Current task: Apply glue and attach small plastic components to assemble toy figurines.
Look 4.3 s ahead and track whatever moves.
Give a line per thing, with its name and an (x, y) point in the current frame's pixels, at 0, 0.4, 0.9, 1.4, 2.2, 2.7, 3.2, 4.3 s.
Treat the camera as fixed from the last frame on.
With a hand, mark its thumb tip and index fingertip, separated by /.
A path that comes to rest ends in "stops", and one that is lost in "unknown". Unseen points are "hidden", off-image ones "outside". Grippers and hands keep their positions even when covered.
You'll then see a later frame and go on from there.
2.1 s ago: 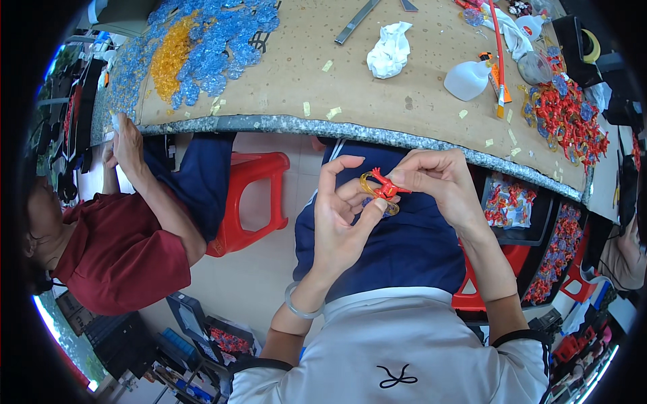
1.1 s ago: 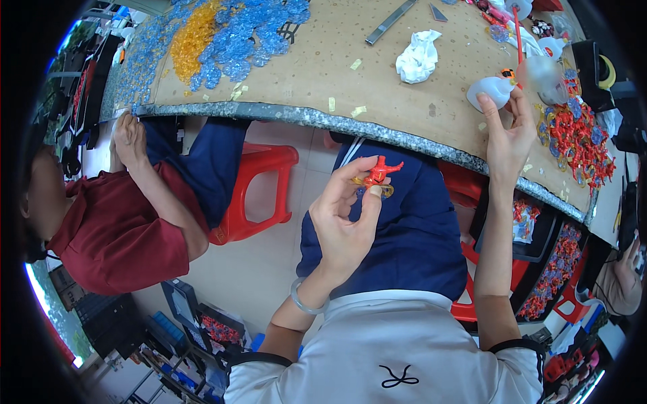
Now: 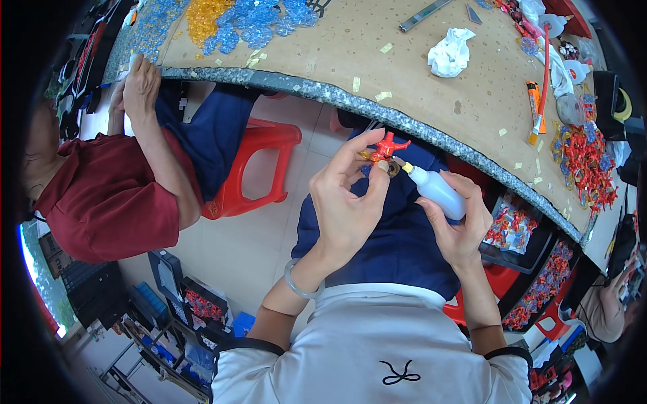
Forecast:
red toy figurine with yellow and blue parts: (384, 151) (385, 151) (384, 151) (384, 151) (385, 150) (385, 150) (382, 146) (406, 161)
white glue bottle with yellow nozzle: (438, 192) (439, 192) (439, 193) (440, 194) (441, 195) (440, 195) (487, 175) (510, 91)
left hand: (383, 163)/(379, 132) (384, 164)/(381, 132) (382, 163)/(365, 129) (384, 164)/(362, 129) (384, 164)/(363, 129) (383, 165)/(362, 130) (379, 160)/(354, 123) (400, 171)/(379, 125)

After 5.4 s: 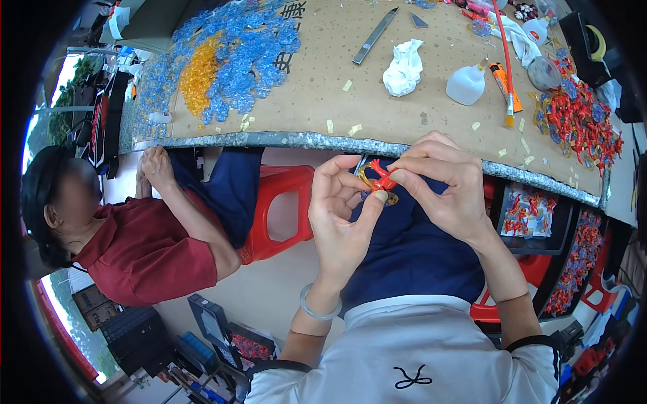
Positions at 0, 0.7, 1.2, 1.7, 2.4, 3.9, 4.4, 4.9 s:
red toy figurine with yellow and blue parts: (382, 181) (327, 173) (330, 172) (344, 175) (373, 180) (405, 188) (402, 175) (404, 180)
crumpled white tissue: (403, 69) (393, 87) (358, 174) (385, 74) stops
left hand: (381, 191)/(355, 158) (328, 186)/(305, 159) (342, 187)/(321, 155) (346, 187)/(325, 154) (378, 192)/(362, 154) (390, 192)/(401, 162) (393, 191)/(386, 167) (395, 193)/(396, 191)
right hand: (402, 176)/(398, 169) (399, 116)/(380, 99) (378, 191)/(355, 175) (383, 148)/(370, 133) (386, 176)/(383, 167) (417, 176)/(404, 164) (412, 167)/(417, 159) (412, 162)/(413, 164)

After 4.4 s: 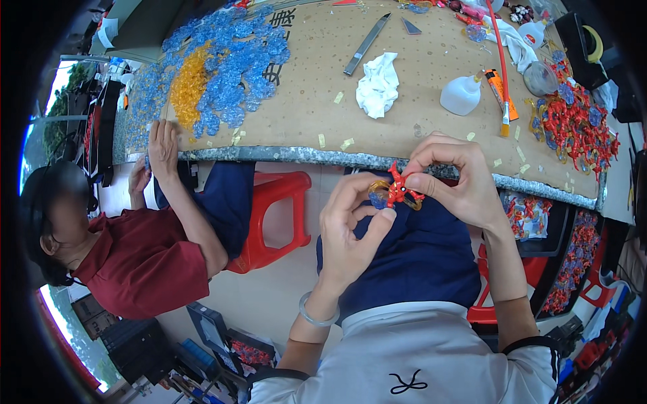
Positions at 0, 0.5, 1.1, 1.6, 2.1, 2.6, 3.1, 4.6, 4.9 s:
red toy figurine with yellow and blue parts: (396, 190) (399, 195) (400, 198) (404, 200) (406, 198) (510, 222) hidden hidden hidden
left hand: (387, 206)/(380, 181) (390, 209)/(390, 205) (385, 211)/(400, 214) (393, 218)/(404, 221) (402, 223)/(405, 216) (378, 231)/(390, 223) (375, 230)/(384, 223) outside outside
right hand: (407, 182)/(411, 173) (406, 177)/(407, 178) (409, 180)/(409, 183) (414, 177)/(411, 181) (415, 174)/(411, 177) (517, 217)/(513, 219) (536, 172)/(545, 168) (362, 148)/(357, 142) (361, 148)/(357, 142)

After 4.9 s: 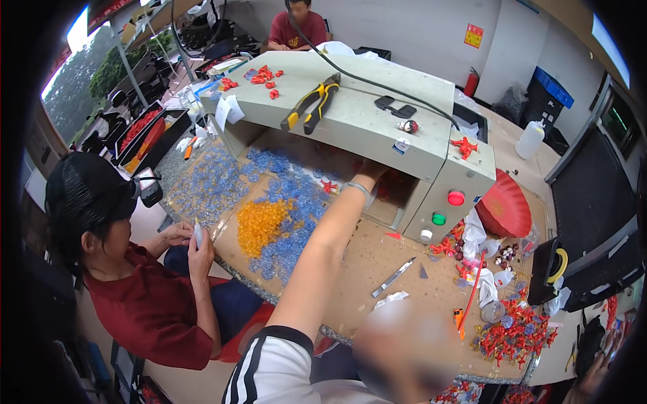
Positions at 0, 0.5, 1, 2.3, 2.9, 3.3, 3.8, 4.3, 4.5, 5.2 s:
white glue bottle with yellow nozzle: (431, 326) (431, 326) (431, 326) (431, 326) (431, 326) (431, 326) (431, 326) (431, 326) (432, 324) (404, 366)
red toy figurine with yellow and blue parts: hidden hidden (359, 174) (367, 347) (369, 348) (368, 352) (372, 356) (367, 347) (366, 344) (359, 345)
left hand: (391, 164)/(389, 153) (385, 157)/(383, 147) (369, 173)/(362, 175) (365, 354)/(354, 346) (367, 355)/(363, 338) (371, 361)/(365, 335) (372, 361)/(370, 346) (365, 349)/(368, 335) (363, 347)/(366, 332) (357, 350)/(361, 333)
right hand: (361, 337)/(360, 333) (362, 333)/(363, 331) (369, 334)/(368, 332) (381, 349)/(378, 347) (382, 347)/(381, 346) (381, 346)/(381, 345) (381, 341)/(377, 342) (432, 340)/(457, 329) (424, 328)/(443, 316) (396, 373)/(409, 355)

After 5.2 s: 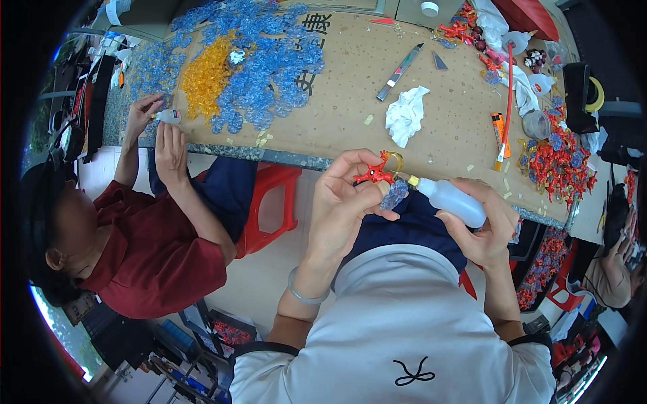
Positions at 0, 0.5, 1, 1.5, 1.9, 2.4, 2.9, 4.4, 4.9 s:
white glue bottle with yellow nozzle: (454, 201) (451, 205) (449, 207) (450, 207) (489, 191) (467, 137) stops
red toy figurine with yellow and blue parts: (380, 177) (384, 180) (383, 181) (383, 181) (381, 176) (397, 179) (413, 177) (406, 195) (402, 183)
left hand: (379, 186)/(378, 157) (392, 189)/(388, 161) (389, 191)/(387, 162) (390, 191)/(387, 161) (393, 187)/(369, 151) (405, 191)/(379, 154) (411, 187)/(403, 167) (404, 187)/(406, 182) (404, 185)/(395, 164)
right hand: (442, 212)/(456, 182) (446, 214)/(456, 183) (444, 215)/(453, 185) (444, 215)/(454, 185) (479, 199)/(491, 166) (465, 144)/(481, 119) (428, 184)/(433, 173) (437, 199)/(429, 188) (421, 181)/(419, 170)

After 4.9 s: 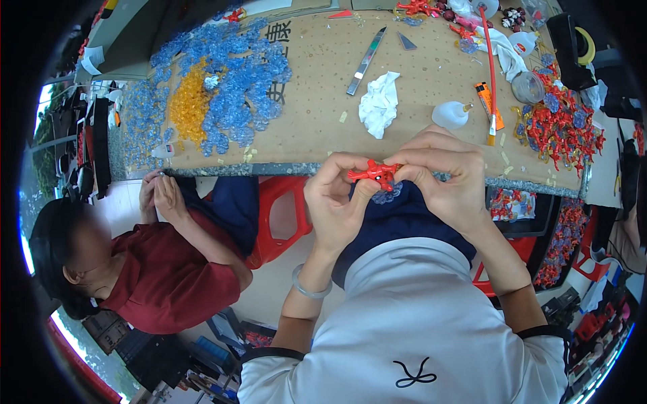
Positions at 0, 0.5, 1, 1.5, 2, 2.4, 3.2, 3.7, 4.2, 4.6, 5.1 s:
red toy figurine with yellow and blue parts: (378, 176) (370, 176) (369, 190) (369, 186) (374, 189) (374, 189) (379, 174) (389, 184) (387, 184) (383, 183) (380, 180)
left hand: (381, 178)/(370, 157) (364, 185)/(371, 161) (367, 199)/(369, 175) (372, 190)/(362, 172) (372, 183)/(365, 179) (367, 178)/(364, 180) (379, 177)/(368, 169) (391, 188)/(382, 180) (391, 185)/(382, 179) (387, 186)/(377, 180) (380, 184)/(370, 178)
right hand: (399, 170)/(393, 160) (390, 165)/(388, 151) (389, 179)/(391, 167) (390, 191)/(396, 177) (397, 192)/(399, 179) (401, 190)/(398, 179) (408, 173)/(402, 160) (415, 179)/(421, 177) (421, 182)/(424, 180) (416, 181)/(418, 181) (403, 182)/(412, 178)

